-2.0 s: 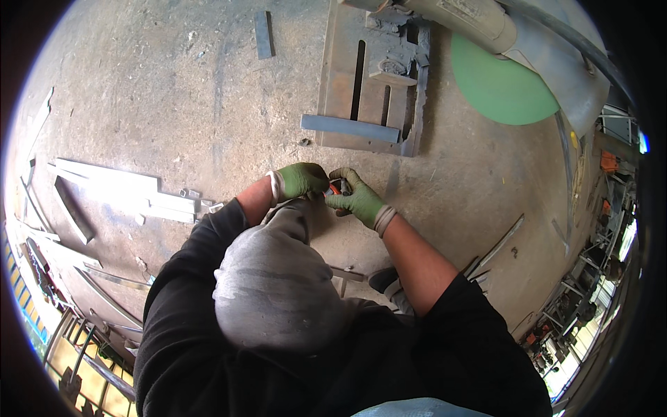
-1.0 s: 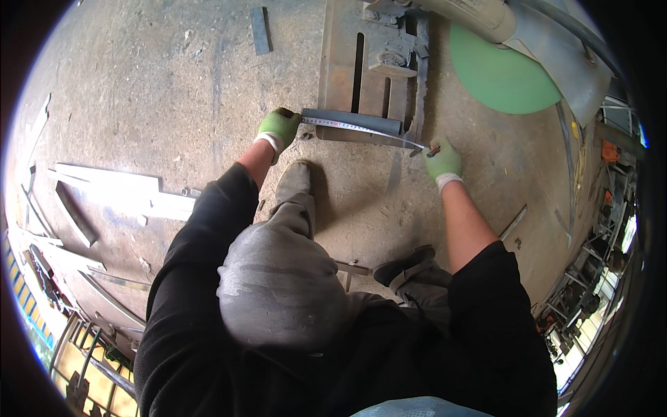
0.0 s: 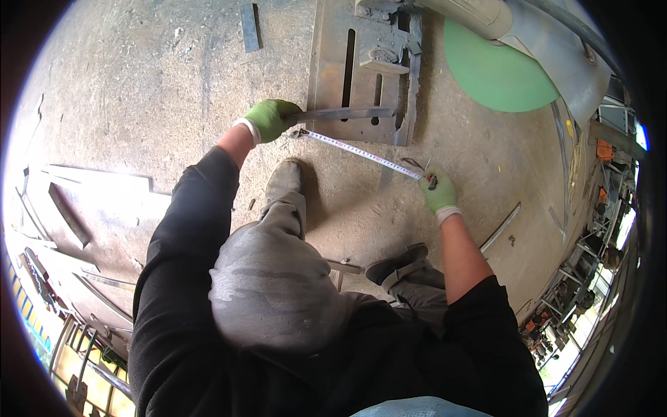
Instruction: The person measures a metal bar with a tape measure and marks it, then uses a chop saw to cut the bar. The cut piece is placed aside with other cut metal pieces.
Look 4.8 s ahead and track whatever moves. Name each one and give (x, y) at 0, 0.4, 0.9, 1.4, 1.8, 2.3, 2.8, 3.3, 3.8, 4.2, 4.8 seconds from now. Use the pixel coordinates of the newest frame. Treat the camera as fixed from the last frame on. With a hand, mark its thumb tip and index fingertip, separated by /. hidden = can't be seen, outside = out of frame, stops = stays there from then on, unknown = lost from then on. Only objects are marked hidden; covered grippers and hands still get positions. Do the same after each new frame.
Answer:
orange tape measure: (429, 180) (432, 166) (427, 158) (418, 153) (412, 154) (408, 153) (403, 151) (404, 147) (403, 147) (397, 145) (382, 138)
flat gray metal bar: (342, 114) (339, 118) (340, 112) (332, 124) (332, 125) (331, 127) (328, 114) (326, 116) stops
left hand: (294, 119)/(299, 113) (290, 118)/(294, 116) (295, 105)/(300, 96) (287, 117)/(293, 99) (286, 115)/(291, 98) (289, 105)/(290, 99) (277, 97)/(278, 93) (290, 96)/(287, 82) (344, 155)/(341, 144) (345, 166)/(338, 154) (340, 168)/(335, 155)
right hand: (419, 180)/(425, 177) (423, 167)/(428, 162) (419, 159)/(424, 156) (409, 154)/(413, 152) (404, 155)/(408, 154) (400, 154)/(406, 151) (394, 152)/(402, 151) (393, 147)/(402, 147) (392, 147)/(402, 148) (381, 145)/(400, 140) (378, 133)/(390, 126)

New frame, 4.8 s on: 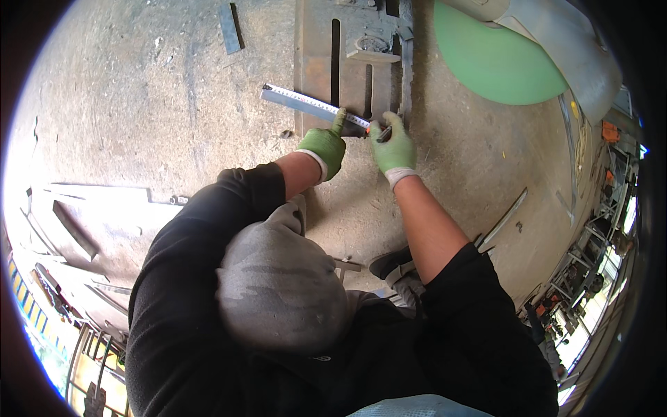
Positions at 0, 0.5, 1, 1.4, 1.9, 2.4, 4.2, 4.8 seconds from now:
black marker pen: (384, 133) (399, 126) (390, 124) (388, 124) (388, 124) (389, 125) hidden hidden
right hand: (372, 126)/(385, 117) (379, 117)/(376, 116) (371, 117)/(369, 118) (369, 117)/(366, 118) (368, 116)/(366, 117) (368, 117)/(367, 117) (370, 138)/(381, 131) (369, 139)/(384, 130)

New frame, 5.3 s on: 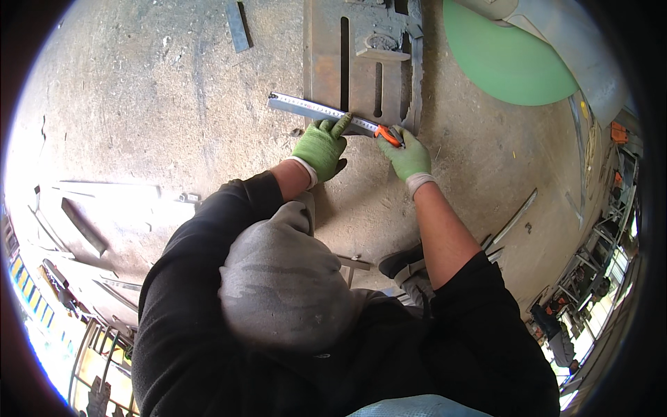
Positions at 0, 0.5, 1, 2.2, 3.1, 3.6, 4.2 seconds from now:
left hand: (343, 160)/(336, 145) (341, 158)/(335, 144) (339, 153)/(338, 134) (338, 154)/(336, 133) (340, 149)/(344, 123) (272, 107)/(265, 81) (275, 107)/(280, 87)

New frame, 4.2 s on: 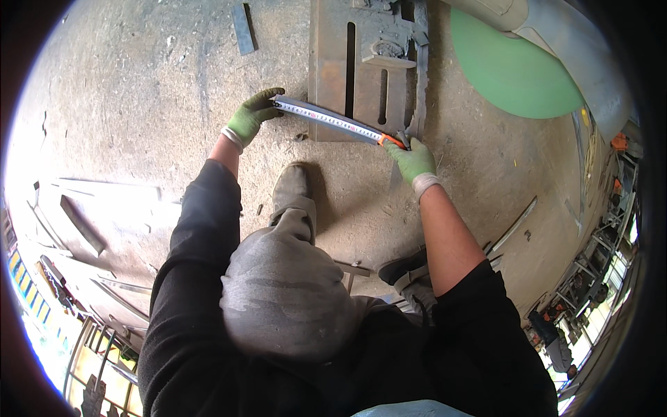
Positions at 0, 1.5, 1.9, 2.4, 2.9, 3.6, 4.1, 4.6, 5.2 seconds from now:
orange tape measure: (392, 142) (393, 140) (392, 141) (392, 141) (391, 142) (373, 165) (362, 222) (371, 236) (371, 236)
black marker pen: hidden hidden hidden hidden hidden hidden hidden (352, 194) (390, 178)
left hand: (279, 111)/(284, 92) (352, 162)/(351, 140) (343, 171)/(340, 151) (342, 167)/(344, 144) (338, 168)/(338, 152) (314, 157)/(316, 148) (326, 198)/(334, 180) (349, 210)/(341, 202) (331, 168)/(339, 183)
right hand: (386, 145)/(398, 140) (384, 142)/(399, 143) (383, 144)/(398, 143) (382, 144)/(397, 142) (380, 141)/(394, 142) (364, 169)/(377, 170) (357, 221)/(366, 215) (354, 202)/(351, 196) (391, 159)/(386, 174)

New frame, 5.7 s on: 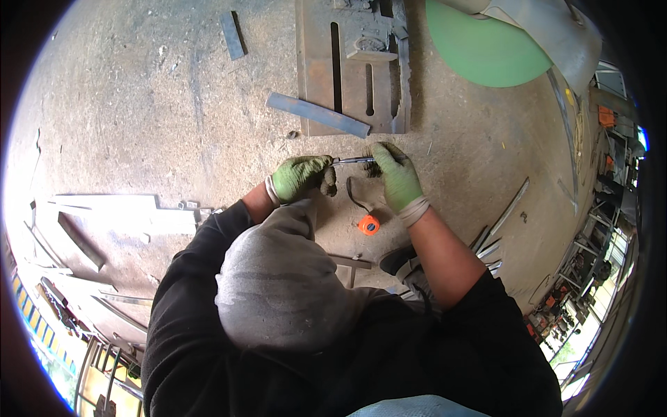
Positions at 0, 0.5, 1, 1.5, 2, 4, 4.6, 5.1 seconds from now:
flat gray metal bar: (319, 114) (319, 114) (319, 114) (320, 116) (325, 115) (364, 56) hidden hidden
black marker pen: (361, 160) (360, 162) (350, 186) (344, 220) stops
chop saw with green disc: (486, 13) (486, 13) (486, 13) (486, 13) (486, 13) (487, 23) (416, 39) (396, 41)
left hand: (321, 158)/(332, 175) (327, 161)/(334, 179) (337, 198)/(330, 196) (308, 125)/(308, 103) (294, 112)/(290, 106) (331, 56)/(331, 57) (332, 53)/(334, 37) (324, 55)/(329, 39)
right hand: (375, 146)/(366, 146) (368, 150)/(360, 152) (359, 171)/(354, 181) (353, 249)/(366, 251) (362, 250)/(364, 244) unknown

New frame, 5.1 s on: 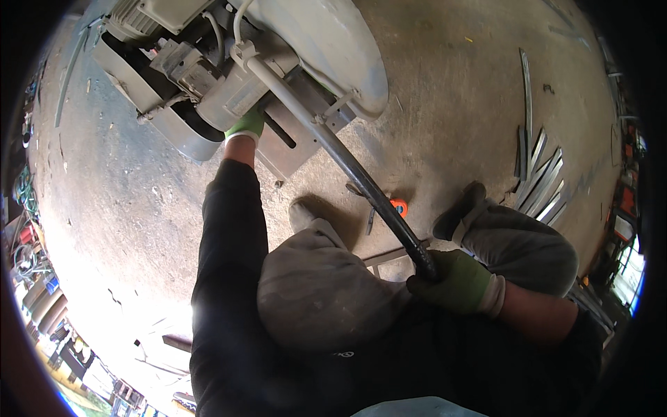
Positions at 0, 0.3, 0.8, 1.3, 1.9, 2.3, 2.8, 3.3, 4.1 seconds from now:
right hand: (413, 286)/(422, 275) (412, 282)/(422, 272) (410, 277)/(421, 274) (409, 273)/(419, 272) (409, 270)/(417, 267) stops

